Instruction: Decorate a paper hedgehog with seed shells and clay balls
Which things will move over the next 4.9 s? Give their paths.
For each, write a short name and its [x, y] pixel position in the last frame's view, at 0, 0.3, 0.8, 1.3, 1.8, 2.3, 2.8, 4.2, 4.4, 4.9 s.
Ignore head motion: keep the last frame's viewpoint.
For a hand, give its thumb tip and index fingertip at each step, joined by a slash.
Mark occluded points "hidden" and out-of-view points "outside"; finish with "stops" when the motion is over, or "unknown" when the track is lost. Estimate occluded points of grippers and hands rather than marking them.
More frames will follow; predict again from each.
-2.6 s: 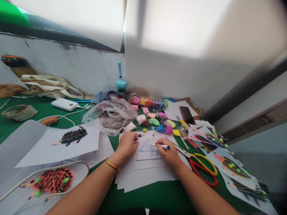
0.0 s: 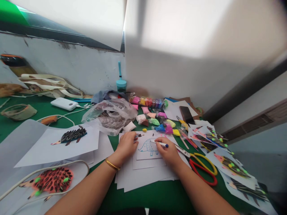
white marker with blue end: [161, 143] [162, 143] [163, 144] [163, 145] [164, 146] [164, 147] [165, 148] [165, 146] stops
right hand: [157, 143]/[156, 142] [159, 143]/[157, 143] [159, 144]/[157, 144] [160, 144]/[158, 146] [161, 145]/[159, 147] [161, 146]/[160, 148] [162, 146]/[161, 149] [162, 144]/[160, 146] stops

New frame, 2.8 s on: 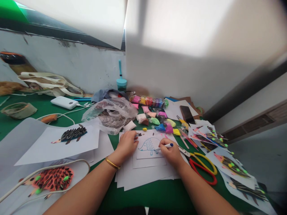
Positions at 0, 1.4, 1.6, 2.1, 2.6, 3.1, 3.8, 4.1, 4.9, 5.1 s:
white marker with blue end: [165, 147] [165, 145] [166, 145] [165, 144] [164, 143] [164, 143] [162, 142] [162, 142] stops
right hand: [163, 146]/[161, 148] [162, 144]/[160, 146] [163, 143]/[161, 146] [162, 143]/[160, 145] [161, 142]/[159, 144] [160, 141]/[159, 143] [159, 141]/[157, 140] [159, 141]/[158, 140] stops

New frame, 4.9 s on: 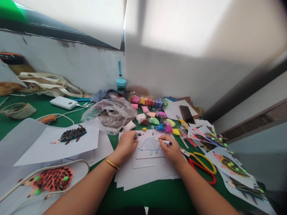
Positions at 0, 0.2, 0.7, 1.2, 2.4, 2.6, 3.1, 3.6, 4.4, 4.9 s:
right hand: [161, 140]/[159, 141] [160, 140]/[158, 142] [161, 141]/[159, 142] [162, 142]/[160, 144] [164, 143]/[163, 146] [164, 144]/[163, 147] [162, 139]/[161, 140] [162, 139]/[160, 140] [163, 140]/[162, 143] [164, 141]/[162, 144]

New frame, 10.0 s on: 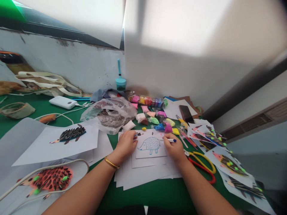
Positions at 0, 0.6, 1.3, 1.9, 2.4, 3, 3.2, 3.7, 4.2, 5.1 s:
white marker with blue end: [169, 140] [169, 141] [169, 142] [172, 141] [173, 134] [172, 138] [167, 139] [162, 142] [162, 141] [158, 143]
clear marker cap: hidden hidden hidden hidden hidden [133, 132] [142, 138] [144, 140] [140, 136] [145, 143]
left hand: [135, 140]/[135, 140] [135, 140]/[135, 140] [135, 140]/[135, 140] [135, 140]/[135, 140] [136, 135]/[134, 136] [135, 132]/[136, 135] [142, 139]/[143, 137] [143, 141]/[145, 139] [140, 137]/[141, 138] [146, 144]/[145, 144]
right hand: [165, 138]/[164, 141] [166, 139]/[165, 142] [165, 140]/[165, 144] [167, 138]/[166, 141] [172, 131]/[172, 133] [170, 133]/[169, 136] [166, 136]/[165, 137] [164, 137]/[161, 139] [164, 137]/[161, 139] [160, 141]/[157, 141]

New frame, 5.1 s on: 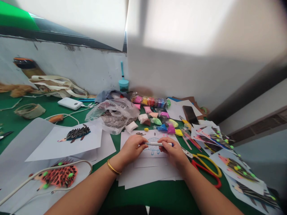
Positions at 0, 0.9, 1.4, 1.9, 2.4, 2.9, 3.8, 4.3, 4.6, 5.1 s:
white marker with blue end: [160, 144] [161, 144] [163, 144] [163, 146] [176, 135] [178, 140] [180, 144] stops
clear marker cap: [148, 143] [149, 144] [151, 143] [151, 146] [165, 131] hidden hidden hidden hidden hidden
small yellow clay lump: [146, 130] [146, 130] [146, 130] [146, 130] [146, 130] [146, 130] [145, 130] [146, 134] [147, 137] [149, 145]
left hand: [148, 145]/[148, 144] [148, 145]/[146, 146] [149, 143]/[149, 145] [150, 145]/[147, 150] [146, 144]/[144, 136] [141, 157]/[141, 142] [141, 142]/[142, 140] [148, 145]/[146, 148] stops
right hand: [162, 141]/[159, 142] [164, 141]/[158, 142] [162, 144]/[160, 142] [163, 143]/[159, 143] [180, 135]/[174, 133] [182, 140]/[181, 138] [146, 129]/[147, 130] [146, 148]/[145, 146] [147, 148]/[146, 148] [148, 148]/[147, 147]

